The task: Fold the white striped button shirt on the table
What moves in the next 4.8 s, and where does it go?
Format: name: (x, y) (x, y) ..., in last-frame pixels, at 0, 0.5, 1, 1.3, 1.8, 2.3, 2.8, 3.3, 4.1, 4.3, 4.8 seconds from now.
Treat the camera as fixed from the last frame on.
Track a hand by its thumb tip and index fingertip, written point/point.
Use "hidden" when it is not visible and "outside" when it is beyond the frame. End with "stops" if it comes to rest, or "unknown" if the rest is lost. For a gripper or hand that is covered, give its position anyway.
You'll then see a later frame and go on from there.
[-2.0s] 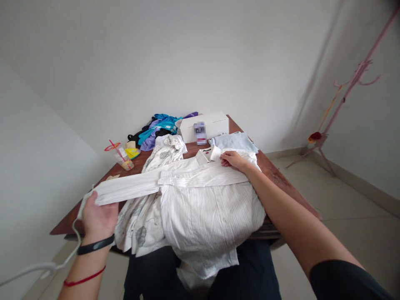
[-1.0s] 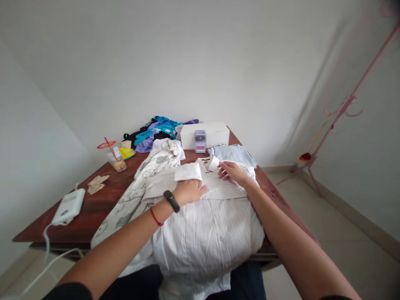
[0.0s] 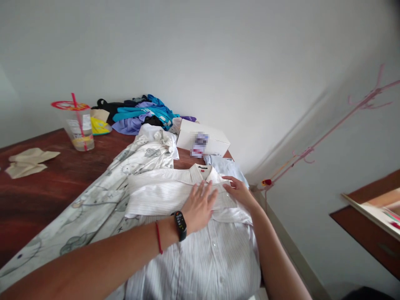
white striped button shirt: (197, 243) (204, 242) (204, 242) (203, 242) (199, 240) (200, 241) (199, 235) (193, 232) stops
left hand: (216, 212)/(219, 194) (228, 246)/(229, 215) (226, 241)/(224, 212) (205, 230)/(199, 210) (178, 223)/(169, 219) (178, 230)/(173, 224) (182, 231)/(174, 218) outside/(208, 269) (178, 209)/(182, 190) (177, 210)/(179, 189) (173, 194)/(174, 179)
right hand: (223, 184)/(222, 179) (243, 187)/(237, 185) (233, 189)/(236, 191) (235, 191)/(237, 193) (228, 190)/(231, 195) (229, 191)/(232, 193) (232, 195)/(233, 192) (229, 188)/(233, 191) (232, 182)/(232, 186) stops

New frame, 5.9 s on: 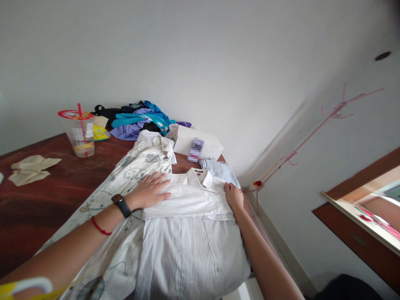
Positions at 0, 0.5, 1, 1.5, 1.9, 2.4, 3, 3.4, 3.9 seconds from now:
white striped button shirt: (191, 232) (193, 231) (195, 244) (196, 247) (201, 244) (205, 249) (209, 256) (212, 261) (204, 244)
left hand: (171, 193)/(171, 181) (170, 193)/(168, 180) (158, 251)/(165, 223) (161, 251)/(163, 222) (159, 250)/(163, 222) (159, 248)/(164, 221) (159, 248)/(164, 222) (160, 249)/(164, 221) (218, 228)/(215, 209)
right hand: (227, 184)/(226, 189) (226, 191)/(226, 188) (260, 264)/(253, 245) (245, 294)/(237, 279) (263, 280)/(256, 280) (283, 280)/(274, 274) outside outside (274, 252)/(265, 245)

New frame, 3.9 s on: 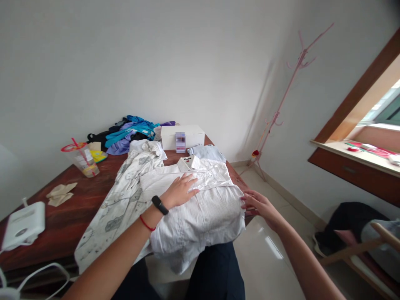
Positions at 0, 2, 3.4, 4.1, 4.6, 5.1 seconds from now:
white striped button shirt: (194, 205) (188, 208) (187, 210) (185, 212) stops
right hand: (243, 194)/(241, 193) (199, 183)/(201, 184) (233, 222)/(237, 220) (226, 283)/(224, 276) (229, 226)/(230, 223) (217, 227)/(226, 208)

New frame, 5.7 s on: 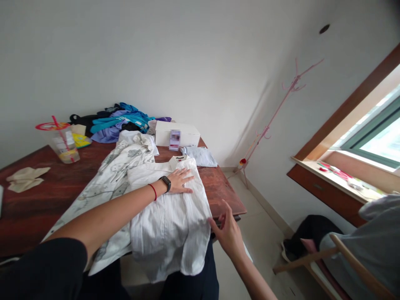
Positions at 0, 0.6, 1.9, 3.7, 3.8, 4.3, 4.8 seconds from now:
white striped button shirt: (170, 213) (168, 209) (182, 210) (189, 202) (188, 199) (189, 203) (191, 204)
left hand: (192, 192)/(195, 177) (170, 199)/(175, 183) (193, 184)/(199, 164) (215, 266)/(221, 258) (210, 251)/(211, 248) (203, 289)/(197, 292) (219, 280)/(216, 284)
right hand: (212, 219)/(222, 201) (188, 211)/(187, 196) unknown

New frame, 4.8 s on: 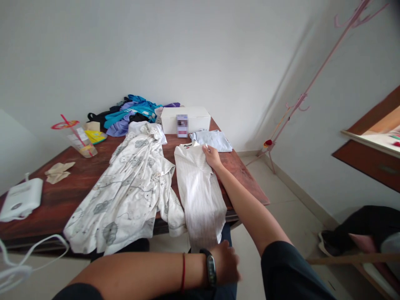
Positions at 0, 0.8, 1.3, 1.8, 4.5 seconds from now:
white striped button shirt: (200, 194) (200, 195) (199, 193) (200, 194) (161, 173)
left hand: (234, 274)/(230, 277) (180, 155)/(175, 155) (174, 153)/(171, 152) (179, 147)/(171, 148) (113, 153)/(97, 139)
right hand: (203, 147)/(204, 153) (202, 148)/(202, 154) (199, 152)/(202, 151) (200, 153)/(203, 153) (195, 173)/(191, 168)

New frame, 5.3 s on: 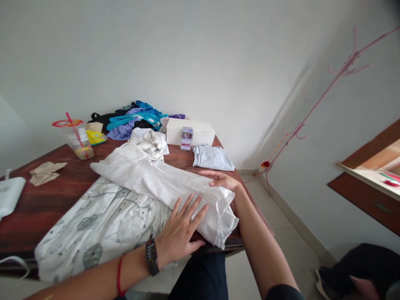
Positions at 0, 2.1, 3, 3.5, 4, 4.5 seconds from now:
white striped button shirt: (170, 185) (175, 184) (177, 182) (180, 187) (216, 205) (206, 207)
left hand: (200, 240)/(209, 205) (252, 228)/(244, 204) (237, 191)/(238, 183) (226, 205)/(227, 189) (161, 204)/(167, 189) (160, 202)/(164, 189)
right hand: (210, 186)/(200, 175) (242, 195)/(236, 195) (244, 195)/(254, 184) (244, 201)/(244, 190) (293, 204)/(289, 201) (275, 224)/(267, 219)

